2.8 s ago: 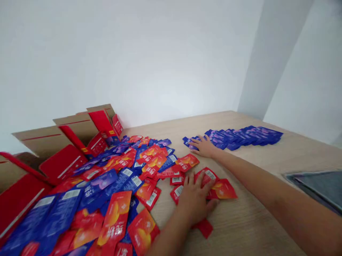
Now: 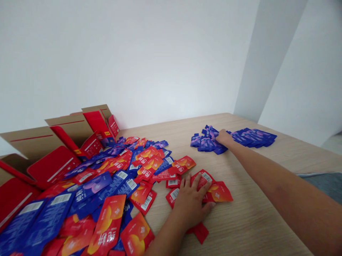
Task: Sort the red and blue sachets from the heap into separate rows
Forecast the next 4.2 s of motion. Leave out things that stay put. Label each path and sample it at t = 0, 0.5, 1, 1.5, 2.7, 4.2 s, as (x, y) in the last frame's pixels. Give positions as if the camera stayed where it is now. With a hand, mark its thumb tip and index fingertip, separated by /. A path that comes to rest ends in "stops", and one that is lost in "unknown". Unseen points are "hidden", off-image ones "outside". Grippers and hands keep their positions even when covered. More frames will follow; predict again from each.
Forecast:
small bunch of blue sachets: (212, 133) (229, 134) (248, 134) (248, 134) hidden hidden

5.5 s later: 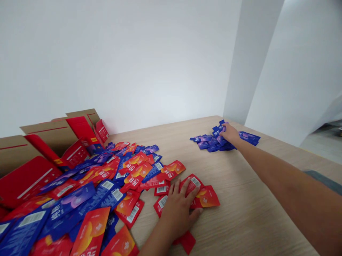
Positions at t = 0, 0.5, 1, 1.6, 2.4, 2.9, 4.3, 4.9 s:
blue sachet: (219, 129) (234, 132) (249, 136) hidden hidden hidden hidden hidden
left hand: (203, 210)/(201, 187) (199, 210)/(200, 188) (200, 210)/(200, 187) (200, 212)/(200, 187) (203, 211)/(200, 187) (203, 211)/(200, 188) (201, 205)/(196, 184) (83, 221)/(89, 202)

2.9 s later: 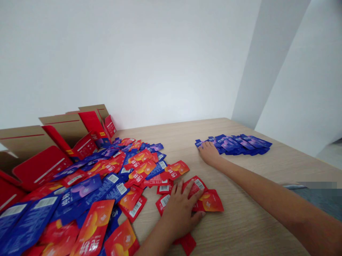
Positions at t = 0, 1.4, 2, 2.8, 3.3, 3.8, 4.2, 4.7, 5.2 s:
blue sachet with purple print: (81, 192) (81, 192) (84, 194) (143, 177) (169, 226) (188, 206) (196, 192) (188, 212) (190, 215)
blue sachet: (103, 190) hidden hidden (127, 204) outside outside outside (184, 209) (188, 218)
left hand: (206, 214)/(204, 191) (204, 208)/(200, 187) (89, 211)/(96, 193) (119, 196)/(127, 195) (158, 214)/(154, 217) outside/(171, 229) (167, 251)/outside (163, 213)/(167, 203) (195, 252)/(188, 235)
right hand: (201, 151)/(200, 149) (196, 164)/(194, 155) (145, 253)/(144, 225) (187, 222)/(179, 210) outside/(173, 221) (194, 224)/(198, 220) (207, 207)/(198, 209) (195, 224)/(193, 218) (186, 250)/(182, 225)

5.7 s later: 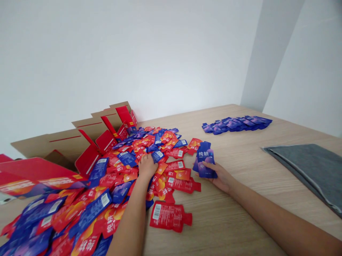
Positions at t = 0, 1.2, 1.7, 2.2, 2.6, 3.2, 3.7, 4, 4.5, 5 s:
blue sachet with purple print: (206, 162) (205, 174) (207, 168) (208, 166) (207, 167) (209, 167) (210, 166) (211, 165) (202, 167) (200, 166)
blue sachet: (204, 159) (204, 172) (206, 165) (206, 163) (206, 164) (207, 164) (209, 163) (210, 162) (202, 166) (200, 165)
blue sachet: (155, 157) (197, 166) (202, 159) (204, 159) (204, 159) (206, 160) (208, 155) (210, 152) (201, 166) (200, 164)
blue sachet: (147, 179) (147, 179) (147, 179) (148, 184) (151, 172) (196, 157) (208, 161) (208, 160) (201, 164) (200, 164)
left hand: (155, 162)/(152, 154) (185, 158)/(185, 153) (202, 171)/(199, 179) (157, 178)/(156, 171) (151, 163)/(153, 164) (193, 159)/(189, 160) (199, 161)/(198, 172) (199, 163)/(196, 168) (196, 174)/(197, 163) (203, 176)/(195, 159)
right hand: (202, 163)/(200, 159) (198, 172)/(195, 165) (200, 166)/(199, 160) (201, 161)/(203, 157) (201, 161)/(202, 158) (203, 160)/(202, 157) (206, 157)/(206, 155) (208, 155)/(208, 152) (197, 172)/(195, 162) (197, 171)/(197, 161)

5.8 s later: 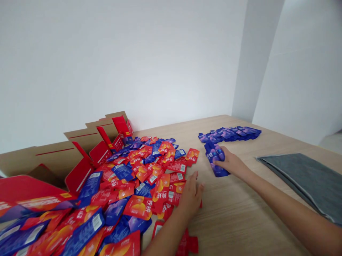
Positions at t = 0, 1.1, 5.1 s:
blue sachet with purple print: (216, 160) (210, 135) hidden
blue sachet: (216, 160) (210, 135) hidden
blue sachet: (216, 159) (210, 135) hidden
blue sachet: (216, 159) (210, 135) hidden
left hand: (202, 183)/(198, 172) (202, 191)/(206, 186) (143, 202)/(155, 191)
right hand: (212, 161)/(213, 150) (209, 134)/(210, 131) (215, 189)/(209, 188)

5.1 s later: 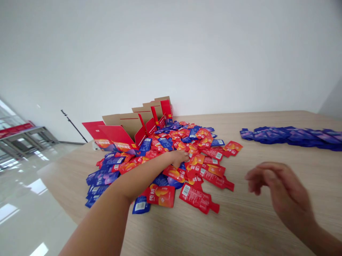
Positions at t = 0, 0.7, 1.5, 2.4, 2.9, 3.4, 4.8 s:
blue sachet: hidden (186, 134) (237, 170) (252, 177) (249, 177) (244, 182) (253, 178)
blue sachet: hidden hidden (173, 141) (171, 140) (177, 139) (198, 150) (256, 171)
left hand: (178, 168)/(188, 165) (183, 139)/(186, 139) (245, 180)/(238, 181) (180, 151)/(179, 142) (184, 142)/(185, 141) (218, 153)/(218, 157) (245, 180)/(246, 190)
right hand: (257, 178)/(249, 176) (238, 179)/(236, 181) (243, 175)/(244, 182) (248, 172)/(247, 171) (246, 173)/(242, 172) (244, 178)/(236, 171) (250, 171)/(247, 167)

